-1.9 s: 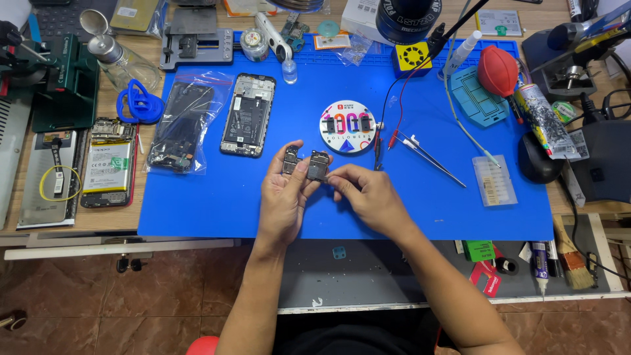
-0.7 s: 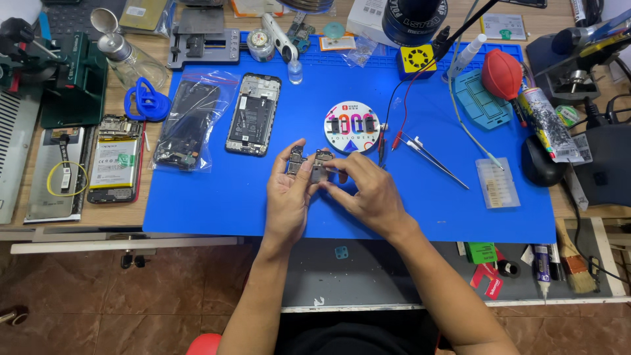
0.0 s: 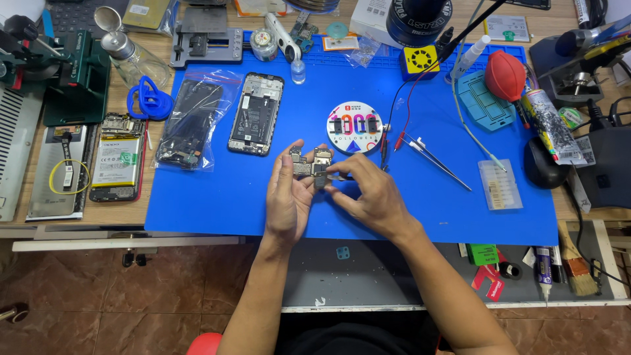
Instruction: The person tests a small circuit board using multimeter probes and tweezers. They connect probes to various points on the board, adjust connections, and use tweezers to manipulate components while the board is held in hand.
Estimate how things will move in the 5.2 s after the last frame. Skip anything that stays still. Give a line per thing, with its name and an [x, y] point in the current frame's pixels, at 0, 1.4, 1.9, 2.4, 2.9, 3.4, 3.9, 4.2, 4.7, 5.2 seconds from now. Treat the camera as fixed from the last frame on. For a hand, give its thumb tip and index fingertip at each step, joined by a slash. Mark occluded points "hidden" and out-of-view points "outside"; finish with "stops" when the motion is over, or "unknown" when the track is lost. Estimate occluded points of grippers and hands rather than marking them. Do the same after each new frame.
small metal shield cover: [320, 178] [358, 183] stops
thin metal pry knife: [340, 177] [386, 179] [387, 179] [388, 180] [388, 180] [390, 180] [403, 176] [414, 166] [414, 165] [422, 160]
left hand: [285, 157]/[301, 141] [308, 172]/[292, 142] [310, 172]/[287, 139] [312, 172]/[284, 135] [314, 170]/[287, 139] [314, 170]/[286, 134] [314, 168]/[297, 140] stops
right hand: [328, 188]/[328, 170] [368, 191]/[373, 170] [373, 186]/[375, 173] [375, 184]/[375, 173] [376, 184]/[376, 173] [378, 183]/[377, 172] [389, 175]/[391, 164] [412, 166]/[408, 151] [415, 166]/[408, 151] [423, 164]/[420, 147]

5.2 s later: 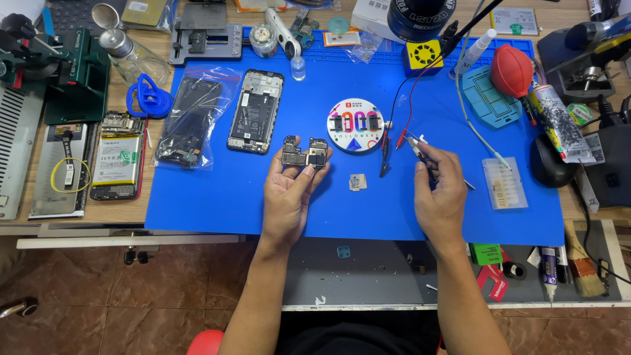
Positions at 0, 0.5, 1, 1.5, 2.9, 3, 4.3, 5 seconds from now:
small phone circuit board: [304, 154] [306, 155] [305, 155] [301, 145] [321, 133] [322, 133] [320, 134] [321, 115]
thin metal pry knife: [423, 159] [415, 160] [410, 165] [401, 168] [385, 180] stops
left hand: [313, 170]/[298, 140] [312, 170]/[301, 141] [312, 171]/[303, 145] [310, 158]/[297, 136] [312, 131]/[310, 103] [312, 132]/[310, 104] [310, 133]/[309, 106] [326, 136]/[308, 107]
right hand: [424, 163]/[421, 145] [425, 164]/[417, 147] [419, 167]/[408, 154] [413, 170]/[398, 160] [333, 117]/[326, 114] [333, 118]/[326, 114] [335, 122]/[328, 103] [335, 117]/[336, 102]

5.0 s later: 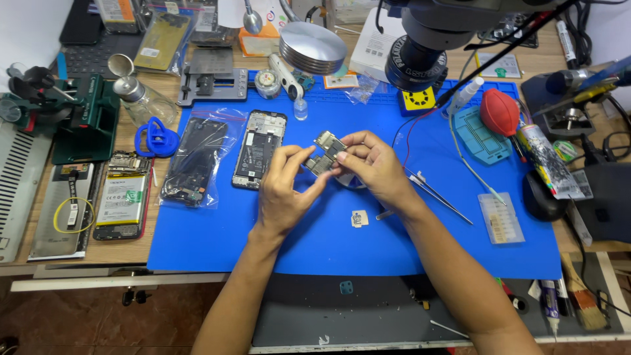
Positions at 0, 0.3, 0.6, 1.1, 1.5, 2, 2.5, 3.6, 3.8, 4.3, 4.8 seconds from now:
small phone circuit board: [324, 154] [298, 142] [309, 145] [360, 177] [525, 211] [454, 184] [430, 207] [337, 210] [338, 204] [283, 195] [284, 199]
small metal shield cover: [360, 218] [360, 218] [360, 218] [360, 218] hidden hidden hidden [364, 223] [364, 226] [337, 206] [308, 186]
left hand: [329, 174]/[313, 148] [285, 155]/[310, 144] [293, 157]/[321, 148] [370, 198]/[372, 177] [541, 251]/[573, 220] [454, 207]/[469, 181] [445, 230]/[447, 202] [330, 224]/[325, 195] [331, 219]/[325, 191] [275, 210]/[262, 188] [285, 216]/[268, 193]
right hand: [337, 156]/[338, 141] [356, 176]/[368, 141] [360, 191]/[377, 141] [444, 193]/[448, 171] outside unknown

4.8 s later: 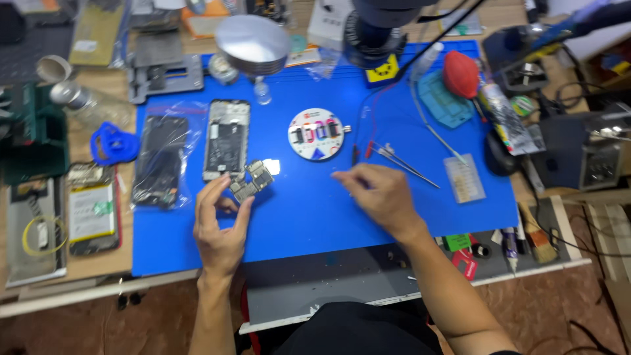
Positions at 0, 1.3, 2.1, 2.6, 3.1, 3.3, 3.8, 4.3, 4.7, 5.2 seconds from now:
small phone circuit board: [250, 181] [296, 197] [290, 195] stops
steel tweezers: [408, 169] [405, 161] [449, 147] [449, 147] [449, 147] [449, 147] [449, 147] [449, 147] [449, 147] hidden
black test probe lead: [355, 155] [355, 155] [348, 156] [374, 147] [370, 152] [364, 150] [386, 165] [378, 144] [380, 147] [393, 137]
red test probe lead: [370, 150] [370, 150] [365, 152] [408, 169] [387, 136] [373, 122] [410, 161] [419, 158] [422, 161] [434, 119]
left hand: [252, 199]/[230, 180] [297, 211]/[293, 186] [353, 172]/[344, 165] [381, 155]/[380, 152] [378, 167]/[374, 161] [369, 168]/[365, 158] [415, 172]/[411, 170] [415, 146]/[410, 137] [420, 150]/[414, 140] [445, 146]/[392, 119]
right hand: [338, 172]/[341, 183] [401, 164]/[403, 148] [358, 159]/[363, 152] [423, 169]/[421, 162] [400, 133]/[399, 133] [376, 113]/[376, 113] [417, 150]/[414, 143] [436, 170]/[435, 163] [435, 172]/[433, 167] [441, 138]/[449, 129]

